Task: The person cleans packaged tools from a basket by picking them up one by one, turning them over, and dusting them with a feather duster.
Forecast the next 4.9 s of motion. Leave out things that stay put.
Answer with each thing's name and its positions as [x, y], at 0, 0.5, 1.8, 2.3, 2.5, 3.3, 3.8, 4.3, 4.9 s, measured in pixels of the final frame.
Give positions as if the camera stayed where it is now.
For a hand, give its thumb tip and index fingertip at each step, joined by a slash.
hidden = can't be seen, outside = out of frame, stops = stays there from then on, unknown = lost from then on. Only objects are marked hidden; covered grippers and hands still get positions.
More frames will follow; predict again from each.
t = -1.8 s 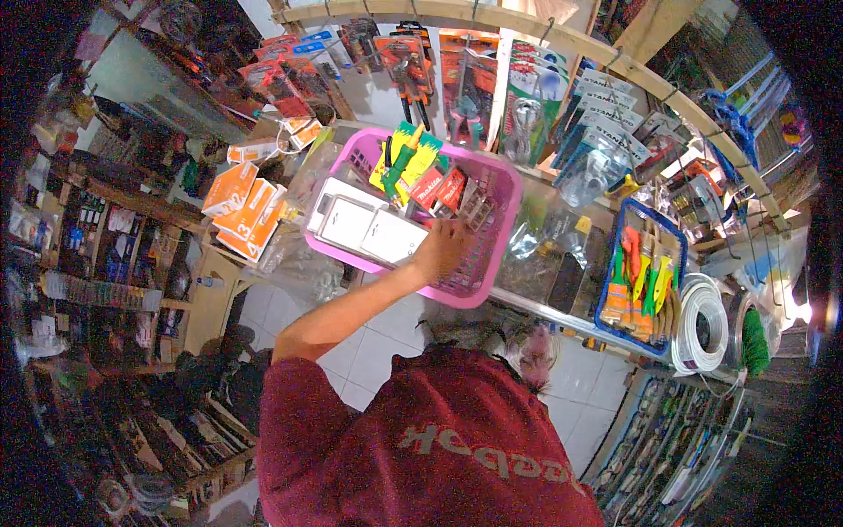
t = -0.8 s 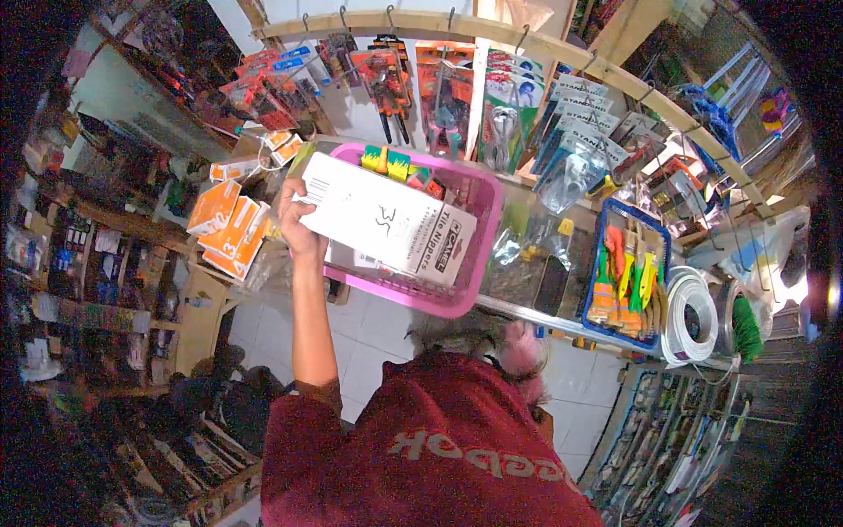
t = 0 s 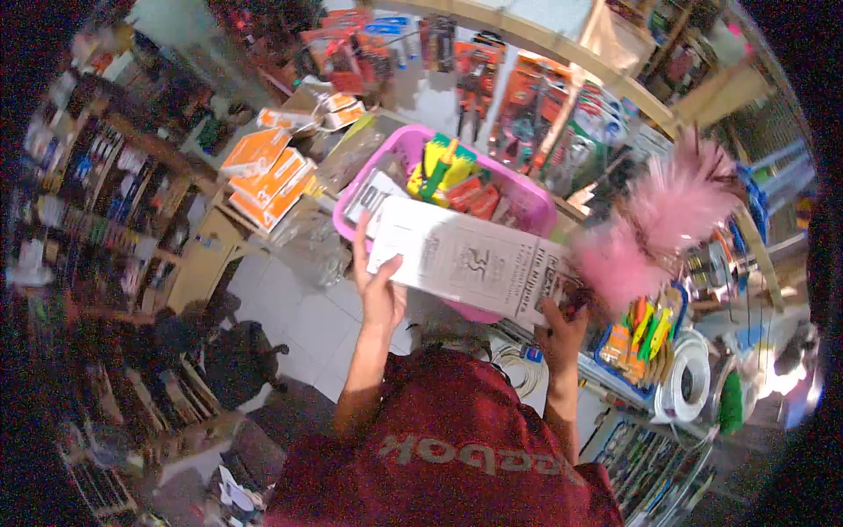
red tile nippers package with white back: [468, 262] [476, 270] [519, 287] [479, 251] [468, 245] [473, 260] [458, 252] [478, 271] [487, 294]
pink feather duster: [652, 231] [646, 238] [655, 191] [621, 236] [587, 261] [544, 270] [501, 275] [518, 246] [519, 247]
left hand: [399, 258]/[376, 216] [407, 256]/[407, 237] [474, 309]/[493, 279] [468, 280]/[474, 273] [461, 277]/[472, 267] [459, 269]/[471, 262] [452, 261]/[470, 262] [459, 253]/[481, 258] [480, 268]/[497, 274]
right hand: [541, 303]/[560, 282] [544, 307]/[561, 293] [572, 302]/[576, 304] [561, 319]/[560, 321] [539, 336]/[537, 342] [537, 355]/[536, 349] [516, 353]/[521, 337] [526, 326]/[536, 317] [588, 320]/[585, 291]

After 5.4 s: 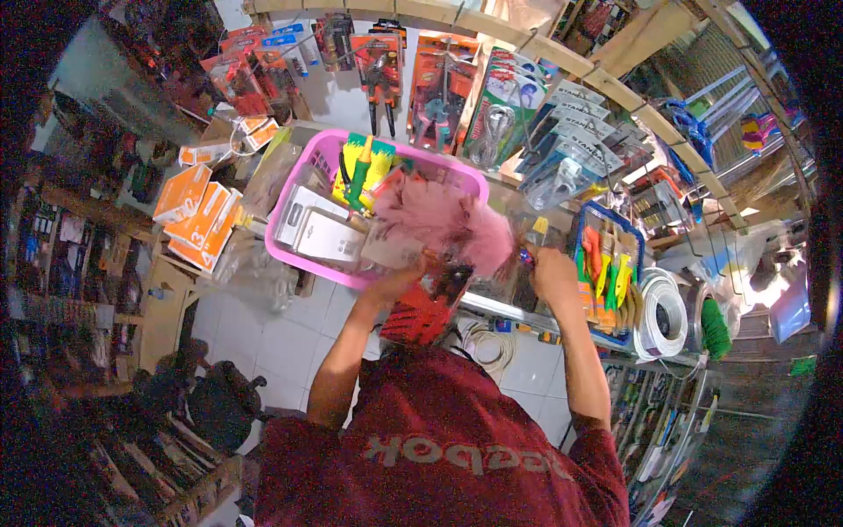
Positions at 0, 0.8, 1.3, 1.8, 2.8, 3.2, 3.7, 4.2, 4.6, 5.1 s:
red tile nippers package with white back: [429, 292] [433, 283] [425, 277] [392, 273] [332, 224] [320, 219] [370, 228] [390, 254] [405, 254] [428, 255]
pink feather duster: [448, 224] [507, 255] [502, 237] [412, 250] [409, 308] [409, 291] [436, 283] [447, 285] [454, 297] [472, 331]
left hand: [428, 262]/[444, 257] [425, 263]/[441, 257] [391, 251]/[423, 245] [362, 245]/[397, 222] [293, 260]/[322, 218] [292, 256]/[303, 211] [331, 239]/[378, 222] [333, 250]/[382, 238] [346, 251]/[396, 240] [376, 262]/[401, 228]
right hand: [540, 269]/[532, 254] [571, 295]/[568, 286] [546, 311]/[548, 294] [466, 339]/[462, 333] [473, 366]/[467, 352] [475, 355]/[472, 340] [517, 333]/[518, 317] [538, 317]/[538, 294] [553, 334]/[541, 312] [565, 343]/[558, 325]

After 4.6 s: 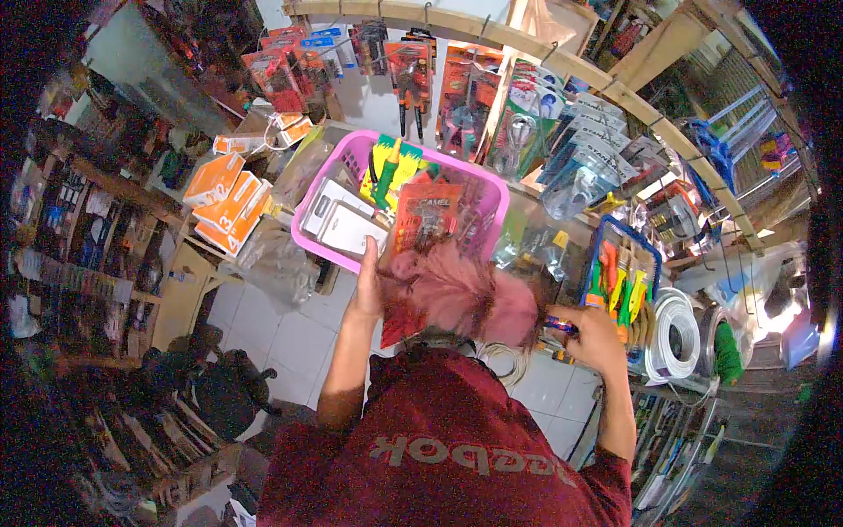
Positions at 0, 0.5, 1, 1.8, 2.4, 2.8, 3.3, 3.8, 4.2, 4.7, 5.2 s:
red tile nippers package with white back: [421, 244] [443, 244] [433, 236] [395, 227] [339, 208] [327, 220] [345, 211] [363, 210] [395, 231] [392, 215] [448, 257]
pink feather duster: [466, 292] [482, 329] [490, 295] [472, 306] [424, 312] [472, 274] [451, 289] [454, 306] [480, 288] [468, 287] [493, 252]
left hand: [367, 234]/[414, 232] [394, 246]/[419, 217] [392, 248]/[406, 222] [362, 237]/[386, 195] [305, 222]/[335, 178] [277, 229]/[314, 178] [301, 228]/[339, 181] [315, 217]/[360, 174] [344, 225]/[372, 198] [348, 213]/[385, 182] [419, 243]/[443, 228]
right hand: [560, 337]/[550, 313] [573, 348]/[566, 330] [546, 358]/[546, 337] [534, 355]/[529, 338] [473, 353]/[473, 337] [489, 341]/[493, 335] [492, 346]/[495, 336] [493, 354]/[495, 345] [502, 339]/[502, 327] [506, 351]/[505, 340] [506, 329]/[509, 322]

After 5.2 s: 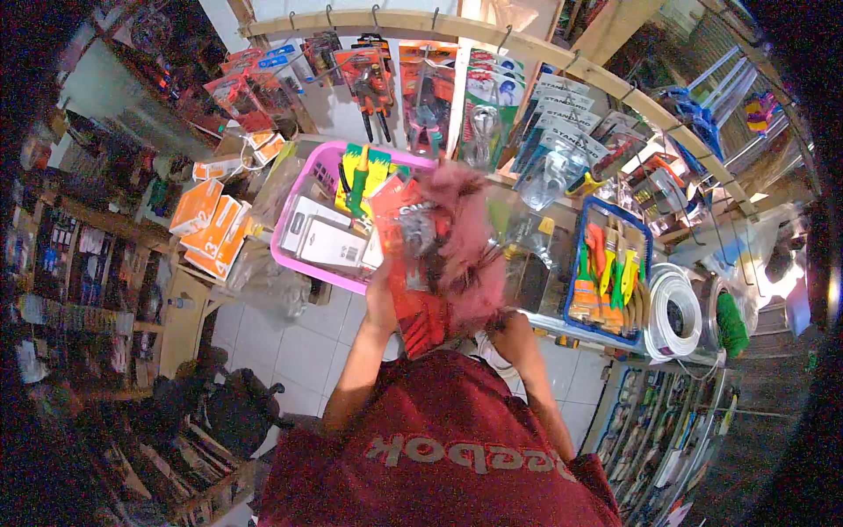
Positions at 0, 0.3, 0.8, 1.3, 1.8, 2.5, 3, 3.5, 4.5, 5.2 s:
red tile nippers package with white back: [415, 263] [427, 292] [449, 338] [412, 344] [367, 295] [314, 229] [290, 233] [302, 232] [308, 229] [308, 236]
pink feather duster: [468, 250] [499, 268] [471, 267] [467, 267] [446, 247] [369, 283] [397, 310] [418, 307] [419, 323] [443, 302]
left hand: [383, 253]/[408, 234] [401, 274]/[427, 260] [437, 308]/[456, 294] [390, 311]/[415, 282] [324, 277]/[361, 259] [301, 249]/[329, 225] [268, 253]/[290, 215] [258, 254]/[271, 211] [255, 251]/[279, 204] [248, 257]/[272, 203]
right hand: [488, 327]/[491, 319] [550, 324]/[558, 317] [551, 304]/[558, 294] [557, 279]/[561, 276] [544, 287]/[548, 271] [434, 349]/[431, 340] [452, 361]/[453, 351] [470, 346]/[474, 342] [475, 341]/[479, 337] [498, 341]/[499, 335]

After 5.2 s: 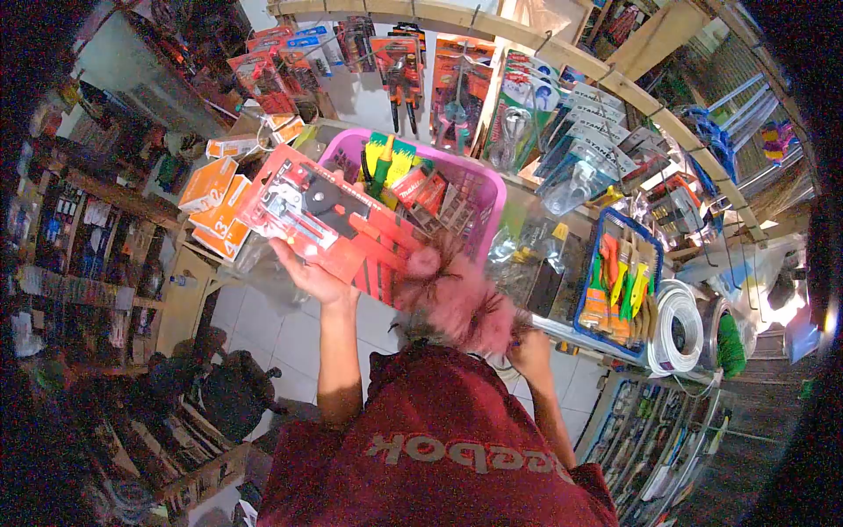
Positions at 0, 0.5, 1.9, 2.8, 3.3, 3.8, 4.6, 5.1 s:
red tile nippers package with white back: [339, 224] [350, 218] [506, 262] [460, 336] [426, 307] [413, 297] [357, 241] [344, 237]
pink feather duster: [458, 300] [460, 305] [543, 295] [504, 266] [480, 256] [484, 255] [411, 271] [398, 266]
left hand: [271, 241]/[302, 186] [278, 233]/[318, 174] [465, 255]/[494, 229] [452, 296]/[465, 282] [393, 272]/[429, 260] [378, 262]/[420, 250] [342, 254]/[345, 229] [334, 260]/[341, 234]
right hand: [510, 343]/[512, 337] [509, 345]/[514, 337] [570, 357]/[573, 356] [576, 308]/[579, 298] [556, 301]/[563, 295] [541, 316]/[547, 308] [447, 360]/[447, 349] [431, 352]/[440, 335]

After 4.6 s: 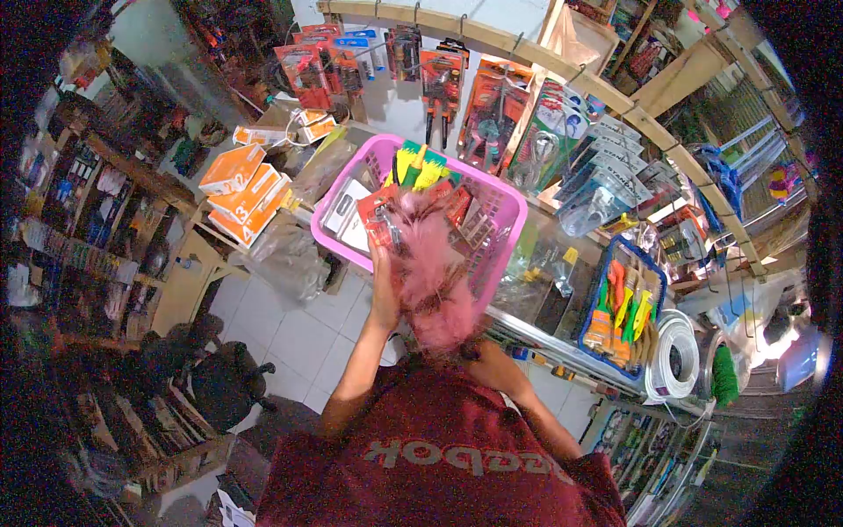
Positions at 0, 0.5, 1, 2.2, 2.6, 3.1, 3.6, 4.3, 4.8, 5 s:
red tile nippers package with white back: [393, 237] [379, 232] [374, 219] [382, 202] [489, 255] [530, 273] [471, 253] [390, 236] [370, 205] [369, 207]
pink feather duster: [436, 274] [426, 267] [423, 266] [460, 323] [510, 304] [543, 352] [538, 242] [530, 197] [519, 195] [520, 194]
left hand: [379, 247]/[380, 225] [369, 252]/[374, 230] [363, 237]/[388, 219] [331, 192]/[369, 165] [467, 230]/[442, 187] [521, 252]/[481, 224] [449, 237]/[432, 228] [355, 236]/[350, 231] [340, 211]/[346, 208] [327, 207]/[333, 203]
right hand: [462, 362]/[462, 353] [451, 351]/[457, 338] [457, 349]/[456, 332] [499, 378]/[500, 372] [495, 358]/[499, 340] [529, 357]/[530, 338] [514, 347]/[504, 333] [464, 288]/[474, 277] [446, 269]/[454, 269] [441, 273]/[450, 267]

